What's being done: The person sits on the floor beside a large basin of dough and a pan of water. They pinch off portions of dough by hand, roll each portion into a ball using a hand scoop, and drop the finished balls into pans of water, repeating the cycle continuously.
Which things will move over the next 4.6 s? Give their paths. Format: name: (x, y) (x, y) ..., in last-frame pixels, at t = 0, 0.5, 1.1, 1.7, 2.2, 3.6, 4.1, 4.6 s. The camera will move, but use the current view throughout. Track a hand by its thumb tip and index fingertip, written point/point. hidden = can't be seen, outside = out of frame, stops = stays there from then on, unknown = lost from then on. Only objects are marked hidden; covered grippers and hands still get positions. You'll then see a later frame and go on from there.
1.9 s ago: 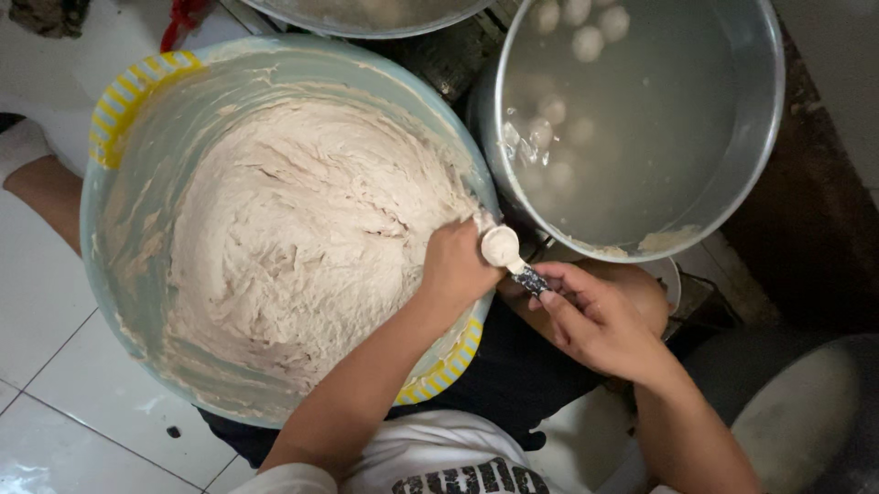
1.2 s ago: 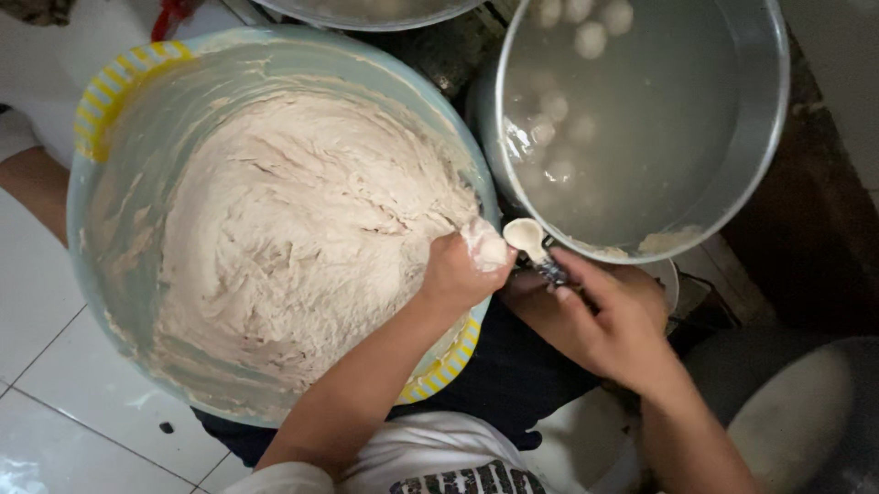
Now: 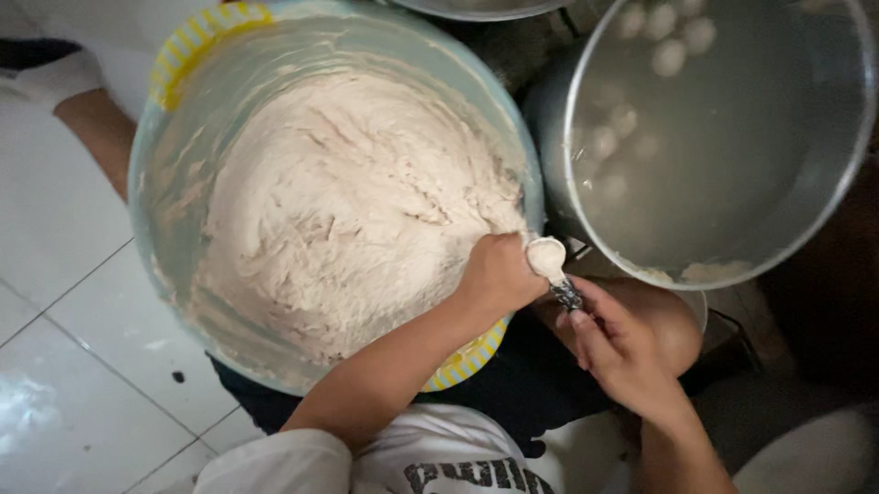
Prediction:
small scoop with black handle: (558, 279) (665, 240) (538, 291) (672, 195) (696, 194) (614, 257) (573, 268) (609, 261)
left hand: (549, 262)/(533, 255) (533, 247)/(523, 227) (530, 279)/(512, 260) (367, 244)/(311, 233) (541, 215)/(513, 205) (540, 236)/(520, 234) (527, 247)/(514, 228) (535, 238)/(519, 230)
right hand: (575, 317)/(567, 279) (665, 282)/(686, 243) (558, 331)/(550, 289) (686, 235)/(700, 200) (698, 232)/(728, 207) (622, 296)/(626, 258) (591, 317)/(586, 268) (615, 298)/(623, 259)

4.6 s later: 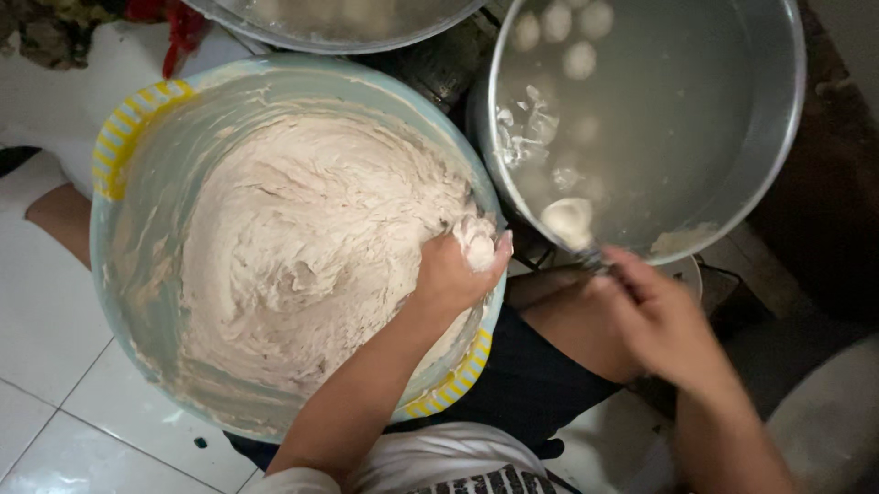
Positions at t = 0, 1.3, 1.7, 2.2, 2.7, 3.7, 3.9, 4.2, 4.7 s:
small scoop with black handle: (584, 247) (521, 270) (545, 250) (650, 167) (592, 224) (632, 216) (535, 262) (515, 277) (645, 208)
pale dough ball: hidden hidden hidden hidden hidden (469, 245) (479, 257) (498, 257) (605, 180)
left hand: (505, 239)/(489, 235) (507, 253)/(495, 237) (480, 271)/(446, 225) (469, 306)/(420, 286) (493, 227)/(484, 216) (497, 233)/(479, 232) (504, 250)/(483, 240) (505, 239)/(490, 241) (500, 234)/(488, 230)
right hand: (596, 283)/(597, 242) (546, 309)/(540, 265) (576, 284)/(557, 252) (664, 204)/(673, 172) (606, 268)/(602, 239) (630, 257)/(634, 220) (562, 300)/(556, 253) (543, 315)/(525, 272) (643, 251)/(651, 207)

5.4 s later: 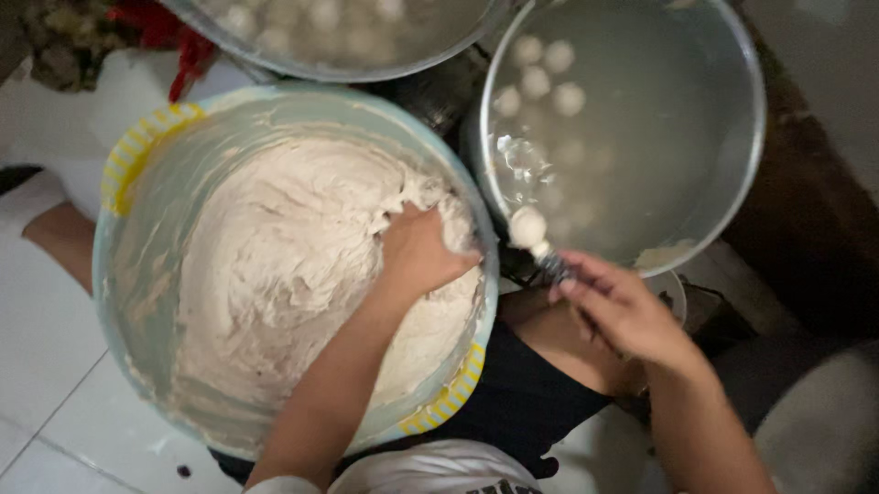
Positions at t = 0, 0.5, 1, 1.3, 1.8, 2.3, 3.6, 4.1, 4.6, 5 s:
small scoop with black handle: (543, 251) (647, 179) (523, 273) (525, 275) (599, 242) (522, 287) (576, 228) (642, 191) (514, 281) (585, 231)
left hand: (472, 260)/(434, 228) (496, 242)/(480, 245) (506, 261)/(490, 255) (495, 267)/(466, 245) (500, 252)/(484, 259) (506, 276)/(483, 262) (474, 253)/(422, 244) (493, 246)/(484, 249) (506, 268)/(492, 261) (496, 260)/(475, 244)
right hand: (570, 286)/(553, 252) (648, 217)/(661, 185) (548, 307)/(540, 265) (556, 305)/(536, 273) (607, 280)/(606, 239) (552, 320)/(531, 282) (595, 269)/(588, 228) (635, 235)/(647, 200) (543, 315)/(528, 276) (602, 270)/(599, 229)

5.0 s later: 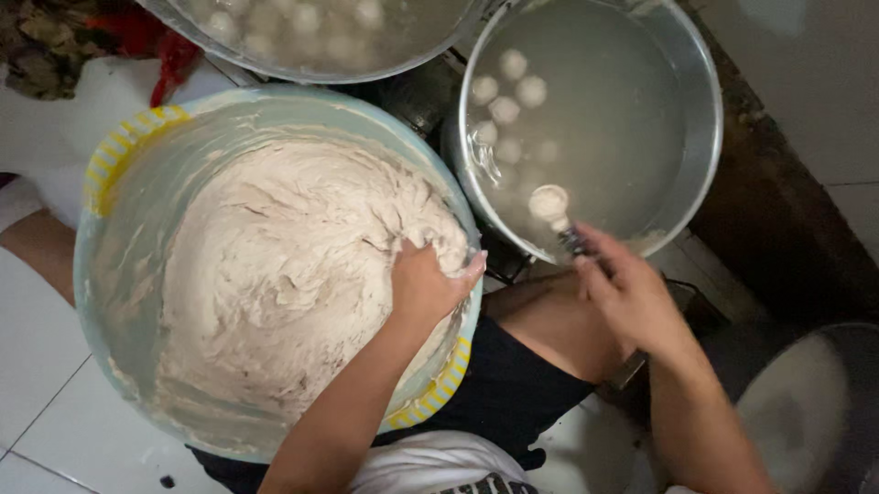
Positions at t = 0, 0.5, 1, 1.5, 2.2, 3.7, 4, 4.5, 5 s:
small scoop with black handle: (563, 228) (516, 262) (546, 243) (536, 265) (567, 239) (605, 170) (625, 180) (508, 267) (493, 290)
left hand: (479, 258)/(458, 242) (489, 258)/(472, 253) (475, 262)/(438, 246) (486, 260)/(468, 257) (485, 272)/(456, 258) (465, 269)/(411, 276) (467, 232)/(442, 222) (482, 266)/(463, 254) (455, 273)/(430, 250)
right hand: (580, 265)/(576, 225) (541, 300)/(531, 263) (566, 286)/(555, 244) (561, 297)/(552, 260) (578, 279)/(578, 242) (619, 203)/(627, 170) (624, 219)/(640, 187) (534, 305)/(528, 262) (518, 327)/(497, 290)

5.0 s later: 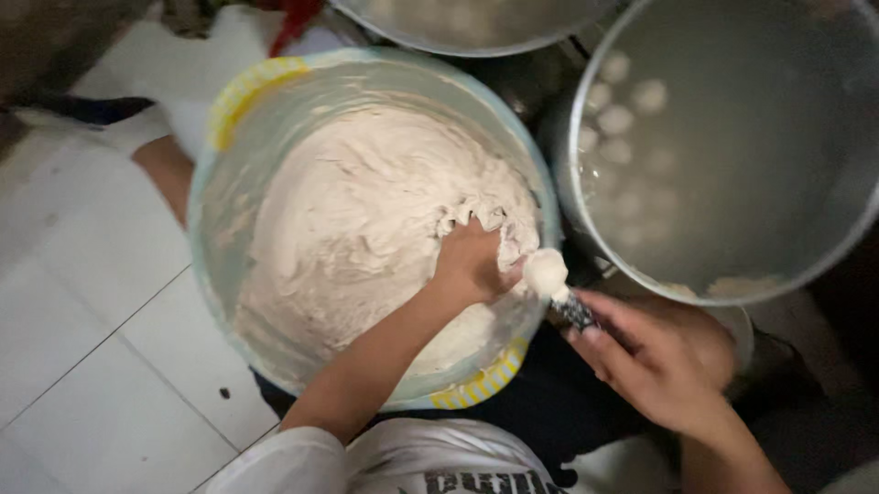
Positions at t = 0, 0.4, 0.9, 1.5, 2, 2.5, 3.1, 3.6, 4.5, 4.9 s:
small scoop with black handle: (562, 296) (712, 213) (708, 210) (553, 278) (681, 203) (576, 272) (644, 223) (578, 275) (633, 165) (606, 237)
pale dough ball: hidden hidden hidden hidden (506, 246) (528, 260) (630, 192) hidden hidden hidden
left hand: (522, 270)/(501, 240) (513, 302)/(469, 267) (536, 230)/(523, 212) (540, 265)/(525, 251) (536, 250)/(522, 240) (550, 261)/(530, 246) (545, 253)/(534, 238) (552, 259)/(534, 251) (534, 254)/(520, 235) (547, 244)/(529, 239)
right hand: (581, 340)/(566, 297) (706, 260)/(727, 217) (708, 248)/(729, 220) (579, 316)/(573, 278) (690, 241)/(704, 205) (598, 313)/(598, 267) (658, 270)/(662, 223) (602, 318)/(596, 270) (644, 204)/(648, 161) (637, 281)/(627, 248)

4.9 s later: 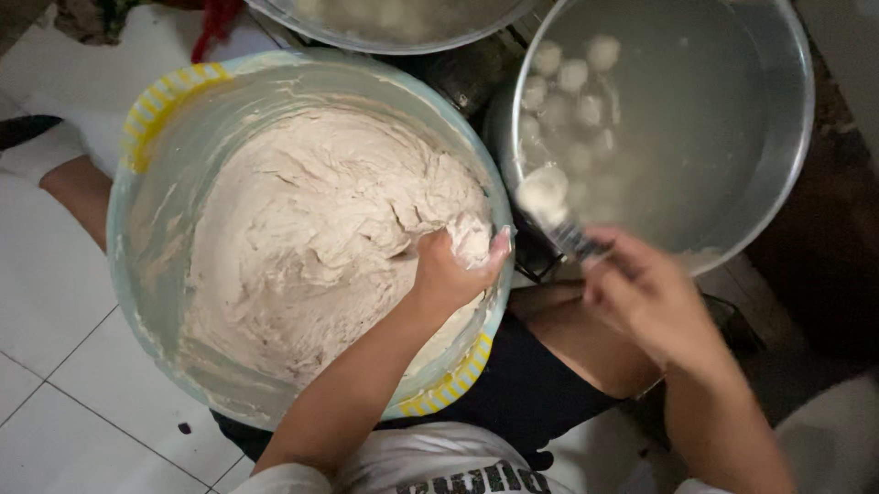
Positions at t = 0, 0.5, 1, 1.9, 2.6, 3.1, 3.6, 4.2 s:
small scoop with black handle: (559, 226) (515, 262) (609, 194) (623, 142) hidden hidden hidden (605, 197)
left hand: (504, 238)/(485, 234) (498, 253)/(474, 244) (496, 238)/(485, 236) (421, 228)/(397, 227) (442, 180)/(383, 170) (410, 354)/(390, 298) (491, 225)/(450, 210) (492, 230)/(476, 229)
right hand: (592, 267)/(579, 235) (551, 298)/(530, 263) (619, 246)/(617, 201) (618, 183)/(623, 143) unknown

